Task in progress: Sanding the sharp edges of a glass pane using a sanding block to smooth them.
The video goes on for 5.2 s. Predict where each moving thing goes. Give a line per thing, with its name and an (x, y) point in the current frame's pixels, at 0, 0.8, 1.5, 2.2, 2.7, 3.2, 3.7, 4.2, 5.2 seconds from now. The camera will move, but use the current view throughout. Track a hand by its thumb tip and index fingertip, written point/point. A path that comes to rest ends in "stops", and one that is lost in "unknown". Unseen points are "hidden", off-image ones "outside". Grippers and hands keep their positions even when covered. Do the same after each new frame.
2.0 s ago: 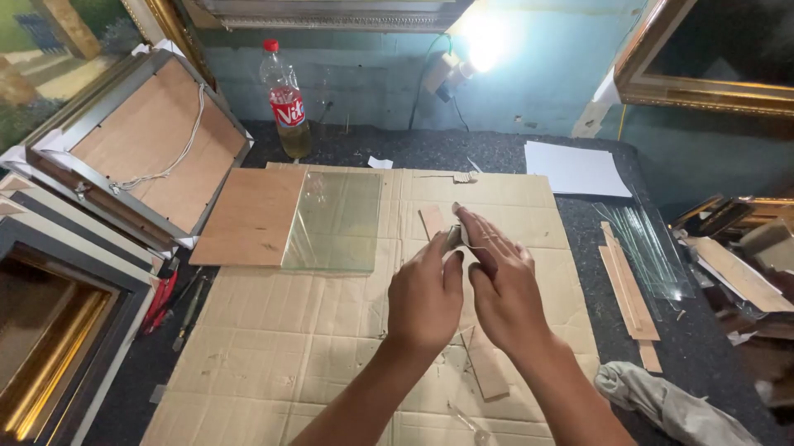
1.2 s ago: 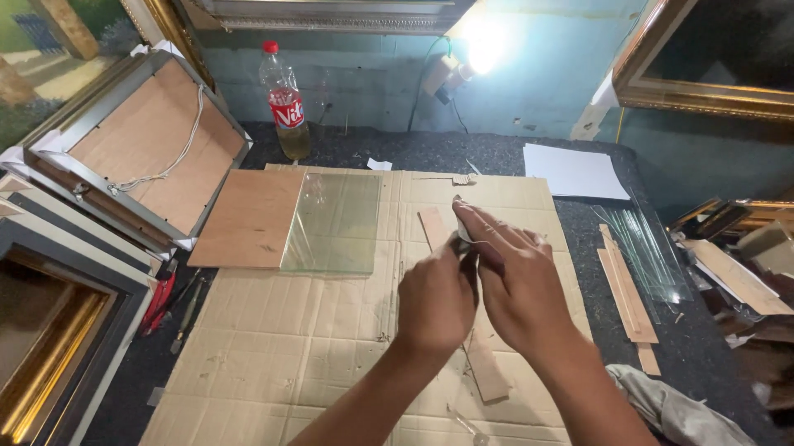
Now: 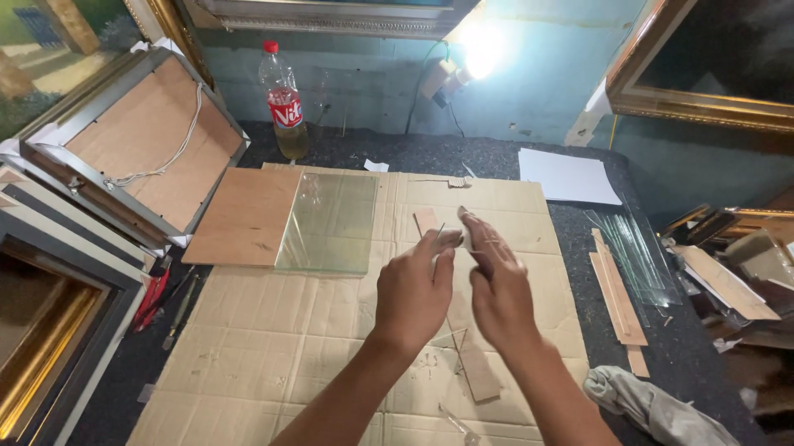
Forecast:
dark brown sanding block: (465, 228) (501, 240) (509, 248) (510, 246) (489, 243) (501, 244) (505, 257) (496, 257) (429, 237)
left hand: (455, 248)/(445, 231) (440, 247)/(441, 247) (428, 249)/(424, 257) (438, 248)/(429, 253) (445, 245)/(429, 244) (459, 246)/(461, 238) (457, 242)/(457, 245) (450, 242)/(457, 249) (451, 284)/(440, 289)
right hand: (480, 271)/(460, 214) (503, 274)/(499, 223) (509, 273)/(501, 242) (512, 276)/(515, 232) (498, 277)/(481, 226) (505, 276)/(494, 222) (505, 290)/(502, 235) (495, 290)/(488, 236) (454, 273)/(421, 220)

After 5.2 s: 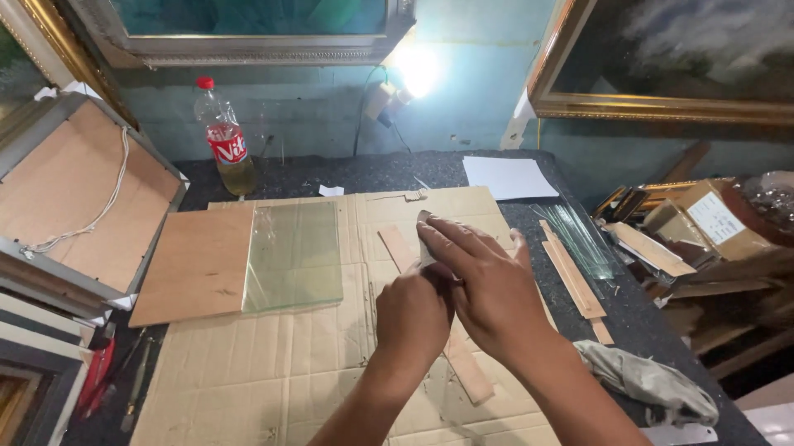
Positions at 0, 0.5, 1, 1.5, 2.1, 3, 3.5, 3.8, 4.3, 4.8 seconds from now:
dark brown sanding block: (426, 243) (483, 243) (493, 252) (484, 246) (453, 249) (442, 245) (444, 249) (459, 245) (426, 245) (421, 241)
left hand: (447, 287)/(436, 294) (416, 257)/(426, 254) (405, 260)/(399, 265) (403, 256)/(397, 263) (408, 265)/(398, 269) (414, 254)/(399, 258) (413, 261)/(390, 259) (408, 253)/(404, 258) (417, 261)/(425, 278) (419, 259)/(426, 273)
right hand: (455, 274)/(415, 228) (493, 272)/(476, 237) (500, 277)/(489, 236) (487, 273)/(486, 226) (467, 284)/(454, 233) (444, 283)/(434, 231) (454, 285)/(435, 234) (463, 279)/(455, 226) (455, 286)/(422, 235) (448, 275)/(418, 231)

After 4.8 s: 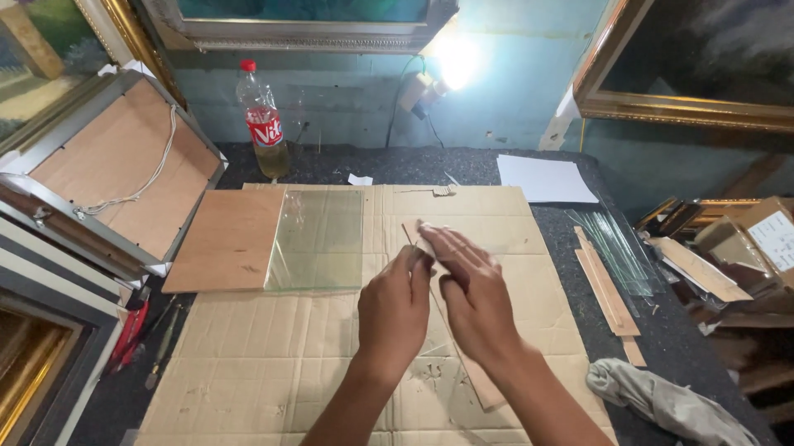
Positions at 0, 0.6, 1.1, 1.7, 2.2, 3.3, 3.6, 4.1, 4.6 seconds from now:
dark brown sanding block: (423, 242) (482, 249) (497, 249) (489, 248) (448, 244) (412, 240) (414, 240) (434, 239) (422, 247)
left hand: (421, 259)/(429, 274) (408, 256)/(409, 258) (418, 255)/(407, 256) (415, 251)/(405, 251) (421, 259)/(421, 262) (420, 284)/(424, 280) (428, 276)/(430, 281) (424, 264)/(422, 255) (416, 265)/(411, 263)
right hand: (449, 278)/(421, 231) (481, 274)/(479, 231) (497, 273)/(502, 231) (492, 276)/(491, 232) (465, 270)/(441, 226) (435, 269)/(404, 227) (433, 272)/(405, 227) (454, 277)/(429, 223) (444, 290)/(417, 231)

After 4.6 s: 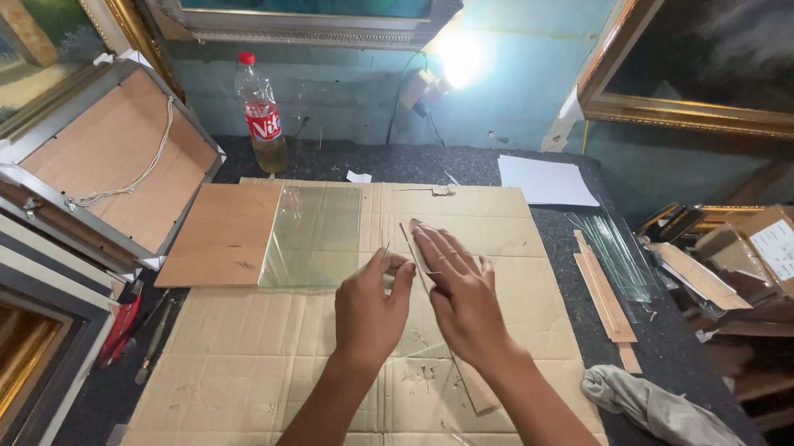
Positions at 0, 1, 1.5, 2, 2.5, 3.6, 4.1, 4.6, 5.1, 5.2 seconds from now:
clear glass pane: (429, 300) (434, 302) (435, 302) (438, 300) (436, 297) (441, 296) (442, 296) (445, 295) (448, 291) (442, 293)
dark brown sanding block: (418, 247) (428, 253) (445, 250) (501, 254) (469, 250) (475, 248) (473, 250) (425, 245) (440, 235) (465, 243)
left hand: (411, 265)/(406, 262) (419, 270)/(412, 278) (422, 266)/(412, 269) (421, 262)/(407, 266) (414, 261)/(399, 262) (426, 258)/(418, 272) (425, 262)/(415, 276) (420, 266)/(427, 275) (424, 243)/(428, 254) (404, 245)/(407, 256)
right hand: (439, 291)/(413, 230) (443, 290)/(427, 232) (454, 292)/(440, 230) (505, 276)/(496, 236) (479, 279)/(460, 233) (482, 271)/(467, 229) (481, 275)/(465, 229) (451, 277)/(415, 227) (462, 272)/(434, 216) (475, 278)/(461, 225)

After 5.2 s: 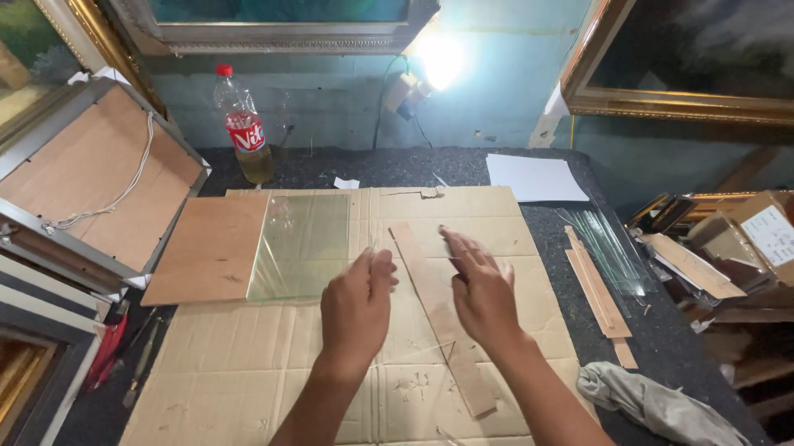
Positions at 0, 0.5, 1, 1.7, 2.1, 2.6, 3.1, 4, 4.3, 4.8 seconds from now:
clear glass pane: (424, 301) (419, 308) (426, 311) (436, 310) (439, 307) (466, 312) (511, 321) (455, 333) (448, 337) (475, 312)
dark brown sanding block: (449, 248) (470, 251) (477, 251) (493, 251) (483, 249) (482, 252) (528, 260) (565, 284) (564, 302) (543, 326)
left hand: (383, 255)/(389, 265) (390, 272)/(379, 278) (400, 275)/(386, 274) (409, 280)/(403, 298) (414, 275)/(404, 292) (443, 275)/(432, 285) (493, 289)/(470, 291) (393, 332)/(389, 319) (362, 338)/(385, 342) (469, 275)/(472, 280)
right hand: (460, 283)/(443, 230) (472, 281)/(466, 232) (482, 276)/(469, 245) (500, 276)/(490, 233) (497, 281)/(477, 235) (496, 286)/(472, 233) (540, 296)/(519, 240) (566, 302)/(557, 299) (562, 321)/(550, 319) (542, 330)/(535, 338)

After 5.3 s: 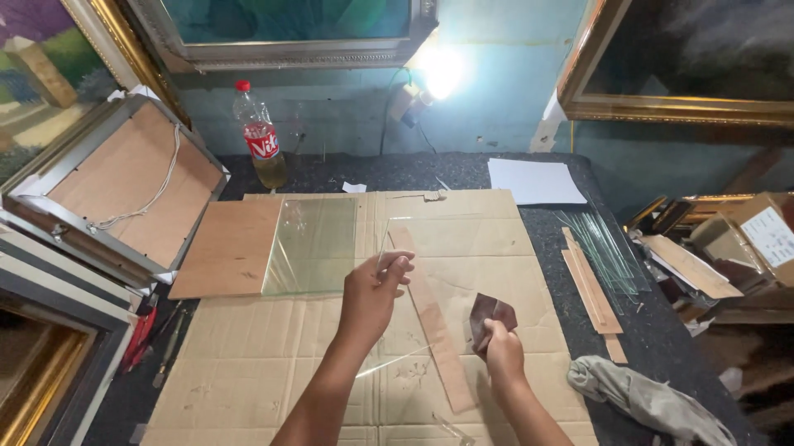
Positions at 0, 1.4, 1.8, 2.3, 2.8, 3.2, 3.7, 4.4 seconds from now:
dark brown sanding block: (491, 321) (429, 232) (418, 238) (433, 239) (467, 231) (479, 231) (466, 234) (438, 238)
left hand: (401, 260)/(413, 258) (422, 254)/(435, 254) (424, 265)/(434, 267) (421, 259)/(435, 253) (412, 253)/(428, 246) (412, 257)/(428, 250) (409, 257)/(423, 248) (419, 249)/(433, 247)
right hand: (489, 323)/(491, 340) (449, 266)/(423, 220) (440, 269)/(410, 230) (448, 272)/(426, 220) (468, 255)/(467, 207) (478, 252)/(481, 209) (472, 267)/(466, 213) (452, 280)/(433, 221)

